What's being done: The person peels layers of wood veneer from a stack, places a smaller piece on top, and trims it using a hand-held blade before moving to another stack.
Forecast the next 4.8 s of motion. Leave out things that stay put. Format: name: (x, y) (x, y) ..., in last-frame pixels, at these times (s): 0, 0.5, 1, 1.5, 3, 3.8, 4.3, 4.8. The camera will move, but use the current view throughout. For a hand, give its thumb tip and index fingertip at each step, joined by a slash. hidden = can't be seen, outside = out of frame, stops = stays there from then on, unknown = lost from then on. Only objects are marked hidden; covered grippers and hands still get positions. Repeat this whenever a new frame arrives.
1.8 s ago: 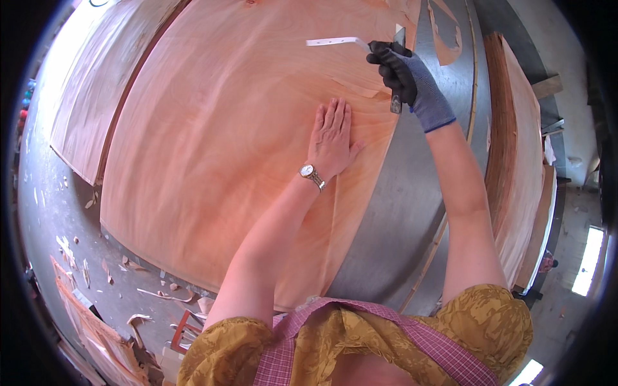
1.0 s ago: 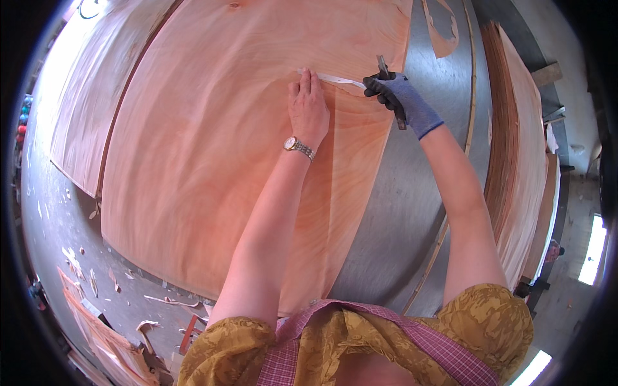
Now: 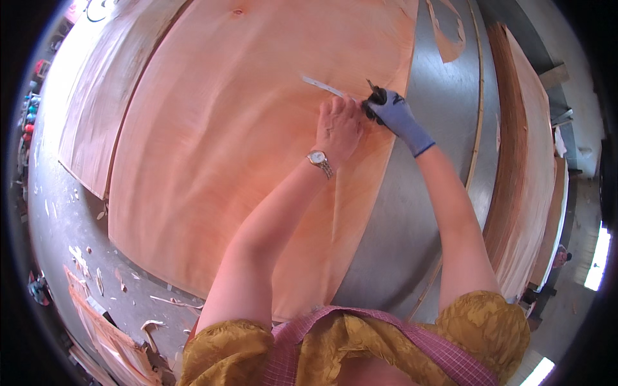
utility knife: (378, 97) (391, 113) (352, 83) hidden hidden (253, 318) (235, 305) (349, 147)
long bamboo stick: (480, 121) (480, 121) (480, 121) (486, 138) (259, 204) (176, 125) (210, 13) (210, 13)
large thin wood veneer sheet: (256, 125) (256, 125) (256, 125) (256, 125) (245, 136) (133, 205) (141, 189) (202, 112)
blue and black work glove: (398, 119) (401, 128) (372, 105) (441, 251) (327, 275) (267, 334) (254, 328) (363, 160)
left hand: (358, 124)/(359, 102) (355, 118)/(352, 94) (338, 116)/(327, 91) (329, 144)/(323, 110) (242, 305)/(248, 300) (155, 273)/(163, 272) (183, 295)/(165, 251) (168, 278)/(178, 266)
right hand: (365, 101)/(370, 105) (373, 96)/(375, 98) (340, 93)/(358, 91) (429, 226)/(449, 217) (306, 258)/(342, 245) (224, 294)/(251, 305) (200, 281)/(226, 284) (363, 123)/(360, 132)

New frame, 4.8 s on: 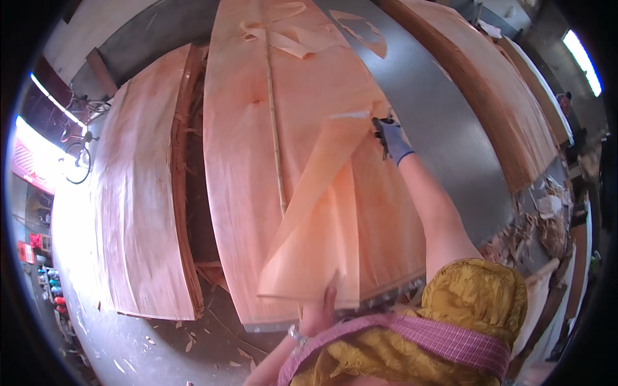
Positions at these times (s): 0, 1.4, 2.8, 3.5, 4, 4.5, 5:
utility knife: (381, 138) (321, 55) (245, 118) (347, 291) (349, 308) (491, 232) (497, 245)
large thin wood veneer sheet: (299, 159) (262, 149) (239, 173) (256, 232) (267, 229) (326, 220) (374, 178)
blue and black work glove: (393, 139) (328, 75) (264, 133) (365, 305) (365, 310) (500, 248) (501, 257)
left hand: (335, 290)/(336, 277) (263, 301)/(265, 295) (235, 317)/(242, 316) (318, 316)/(310, 319) (355, 326)/(348, 325) (262, 326)/(277, 309) (278, 349)/(278, 337)
right hand: (379, 120)/(381, 127) (307, 62)/(310, 66) (234, 131)/(242, 133) (337, 297)/(342, 293) (336, 294)/(339, 296) (480, 225)/(484, 229) (491, 240)/(492, 240)

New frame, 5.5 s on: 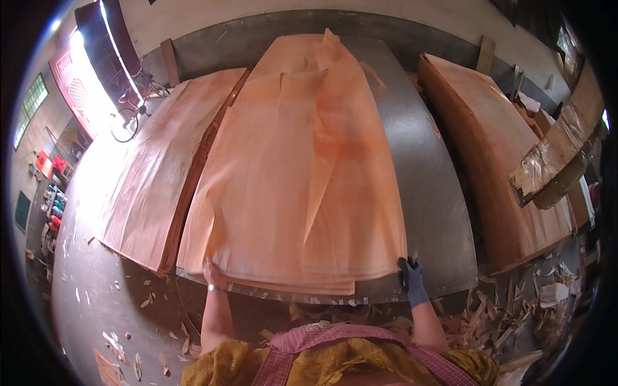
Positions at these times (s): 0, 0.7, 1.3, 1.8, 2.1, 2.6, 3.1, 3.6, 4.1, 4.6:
utility knife: (413, 264) (406, 263) (412, 268) (417, 272) (421, 275) hidden hidden hidden hidden hidden
long bamboo stick: hidden hidden (400, 284) (393, 279) (414, 258) (442, 225) (447, 208) (410, 175) (404, 175) (391, 169)
large thin wood veneer sheet: (299, 174) (292, 159) (298, 161) (307, 161) (310, 164) (326, 172) (344, 172) (339, 179) (336, 178) (333, 178)
blue and black work glove: (413, 281) (412, 281) (404, 309) (397, 298) (415, 295) (453, 314) (456, 318) (420, 289) (414, 289) (403, 287)
left hand: (202, 260)/(207, 267) (203, 250)/(209, 256) (225, 260)/(229, 269) (236, 259)/(237, 266) (233, 260)/(235, 266) (233, 259)/(234, 267) (224, 260)/(228, 264) (218, 252)/(223, 258) (220, 253)/(225, 258) (214, 257)/(219, 261)
right hand: (399, 262)/(399, 263) (399, 262)/(402, 268) (395, 291)/(403, 293) (386, 276)/(392, 280) (405, 269)/(404, 277) (452, 298)/(459, 297) (451, 296)/(454, 299) (407, 272)/(420, 272) (403, 271)/(413, 270) (393, 271)/(401, 270)

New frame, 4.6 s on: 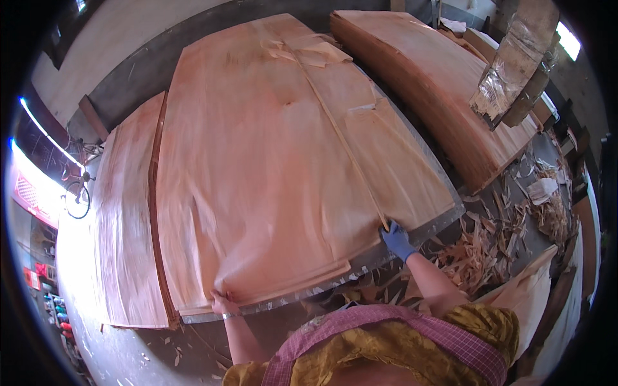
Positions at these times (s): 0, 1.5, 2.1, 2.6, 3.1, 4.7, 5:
utility knife: hidden (356, 281) (444, 296) (385, 210) (370, 205) stops
long bamboo stick: (338, 133) (254, 147) stops
large thin wood veneer sheet: (285, 164) (297, 170) (277, 137) stops
blue and black work glove: (397, 240) (366, 298) (424, 317) (410, 337) (399, 324) (260, 236) (277, 237)
left hand: (210, 288)/(216, 289) (222, 292)/(231, 298) (432, 301)/(427, 305) (396, 230)/(392, 221) (420, 295)/(412, 294) (236, 209)/(244, 209) (267, 217)/(245, 204)
right hand: (380, 229)/(387, 225) (356, 285)/(360, 283) (451, 299)/(442, 297) (442, 321)/(435, 313) (419, 313)/(416, 300) (339, 313)/(331, 303) (546, 33)/(537, 11)

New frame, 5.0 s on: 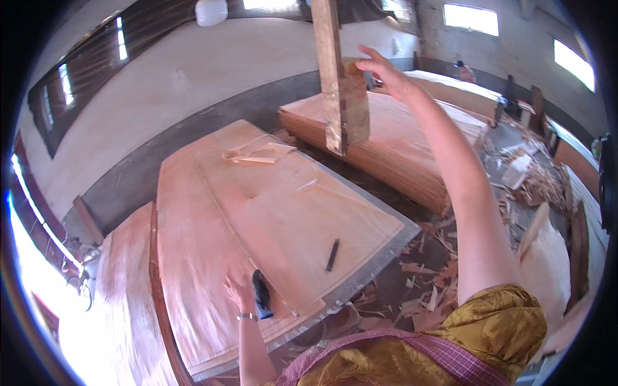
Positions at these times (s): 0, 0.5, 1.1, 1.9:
small brown sponge: (353, 68) (397, 74) (170, 361) hidden
left hand: (244, 277)/(227, 271) (250, 380)/(251, 380) outside unknown
right hand: (357, 66)/(357, 52) (415, 67)/(404, 59) outside/(290, 385) unknown

